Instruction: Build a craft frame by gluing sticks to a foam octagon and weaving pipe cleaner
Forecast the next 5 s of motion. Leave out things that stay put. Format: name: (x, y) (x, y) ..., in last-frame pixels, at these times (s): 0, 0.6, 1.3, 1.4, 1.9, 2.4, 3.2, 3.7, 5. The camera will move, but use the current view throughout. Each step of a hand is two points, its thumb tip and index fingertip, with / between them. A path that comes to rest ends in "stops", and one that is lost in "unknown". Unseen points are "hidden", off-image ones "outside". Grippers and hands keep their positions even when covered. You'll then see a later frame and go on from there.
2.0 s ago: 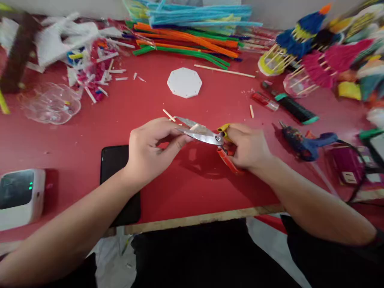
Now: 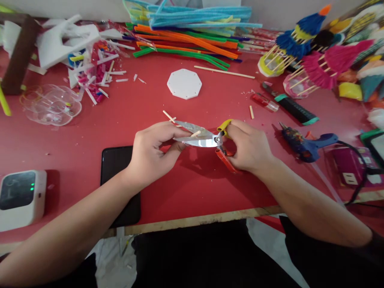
short wooden stick: (194, 135) (194, 135) (193, 134) (193, 136) (197, 140) (197, 134) (195, 140) (194, 132) (185, 130)
left hand: (181, 140)/(192, 142) (185, 140)/(193, 144) (184, 140)/(193, 144) (178, 141)/(193, 144) (176, 144)/(195, 149) (192, 141)/(196, 145) (178, 144)/(194, 148) (190, 139)/(192, 141) (187, 132)/(186, 138)

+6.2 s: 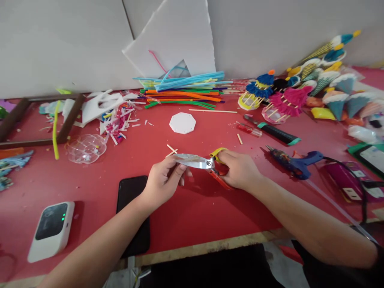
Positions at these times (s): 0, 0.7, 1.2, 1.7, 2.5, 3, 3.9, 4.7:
scissors with red and yellow handles: (210, 164) (206, 162) (206, 161) (224, 142) (224, 138) (224, 138) (228, 141) (228, 141)
short wooden stick: (172, 149) (172, 149) (172, 149) (172, 149) (172, 149) (172, 149) (172, 149) (182, 147)
left hand: (183, 164)/(187, 172) (183, 165)/(184, 165) (182, 166)/(184, 165) (177, 157)/(174, 155) (163, 148)/(166, 144) (167, 151)/(166, 144) (165, 158)/(164, 158) (157, 154)/(158, 147)
right hand: (208, 169)/(215, 165) (205, 166)/(213, 164) (203, 167)/(215, 165) (212, 149)/(233, 156) (227, 147)/(231, 143) (221, 149)/(220, 148) (209, 155)/(206, 154) (185, 150)/(183, 151)

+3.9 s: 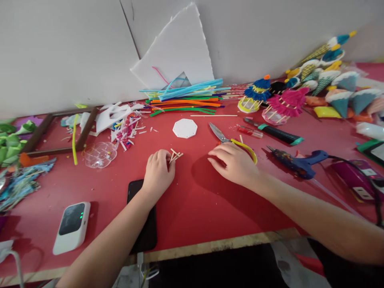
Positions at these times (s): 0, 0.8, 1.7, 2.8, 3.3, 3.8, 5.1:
short wooden stick: (175, 153) (185, 150) hidden hidden hidden hidden hidden
left hand: (170, 161)/(169, 161) (162, 157)/(163, 151) (170, 161)/(171, 150) (179, 173)/(171, 175) (169, 175)/(165, 182) (180, 166)/(179, 167) (182, 167)/(185, 168)
right hand: (211, 157)/(209, 156) (188, 153)/(187, 154) (178, 166)/(178, 161) (185, 168)/(181, 166) (190, 163)/(185, 165) (191, 163)/(186, 158) (184, 169)/(183, 166)

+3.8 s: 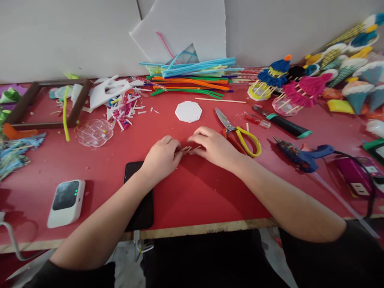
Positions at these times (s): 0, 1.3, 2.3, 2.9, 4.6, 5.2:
left hand: (179, 152)/(178, 152) (181, 152)/(184, 154) (181, 152)/(181, 155) (179, 151)/(177, 146) (156, 165)/(152, 150) (178, 150)/(177, 134)
right hand: (191, 149)/(186, 144) (184, 154)/(183, 151) (182, 151)/(182, 149) (184, 150)/(183, 151) (179, 144)/(183, 145) (178, 137)/(181, 133)

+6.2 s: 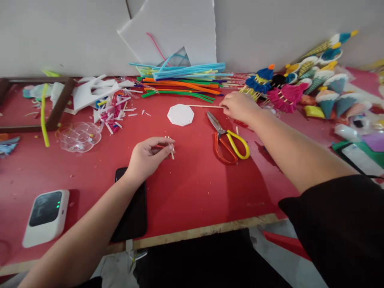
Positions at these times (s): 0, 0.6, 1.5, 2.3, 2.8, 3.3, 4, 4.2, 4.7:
scissors with red and yellow handles: (224, 135) (224, 135) (224, 135) (224, 135) (226, 135) (233, 138) (256, 160) (244, 164) (235, 160)
long wooden stick: (208, 106) (208, 125) (198, 124) (197, 127) (205, 128) (208, 129) (205, 122) (204, 121) (208, 121)
short wooden stick: (172, 153) (189, 159) stops
left hand: (176, 147)/(173, 143) (189, 159)/(191, 152) (188, 160)/(189, 161) (191, 161)/(190, 161) stops
right hand: (224, 108)/(219, 110) (193, 161)/(190, 159) (193, 164)/(191, 164) (190, 163)/(190, 167) (231, 150)/(236, 149) (246, 151)/(246, 142) (253, 175)/(270, 169) (242, 176)/(256, 170) (232, 172)/(244, 160)

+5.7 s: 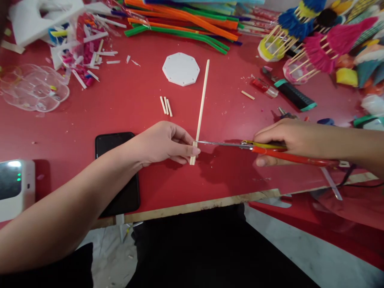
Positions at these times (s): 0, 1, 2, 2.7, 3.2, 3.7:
scissors with red and yellow handles: (250, 146) (249, 149) (249, 148) (248, 151) (262, 137) (242, 107)
long wooden stick: (201, 112) (202, 107) (203, 106) (202, 105) (210, 79) (211, 40)
short wooden stick: (193, 154) (193, 153) (193, 153) (193, 153) (191, 138) (154, 110)
left hand: (204, 154)/(197, 155) (203, 156)/(197, 154) (203, 156)/(197, 153) (204, 158)/(196, 153) (200, 136)/(192, 138) (159, 101)/(150, 94)
right hand: (253, 162)/(275, 155) (248, 166)/(275, 158) (249, 166)/(276, 158) (244, 166)/(275, 161) (254, 154)/(286, 151) (223, 126)/(255, 127)

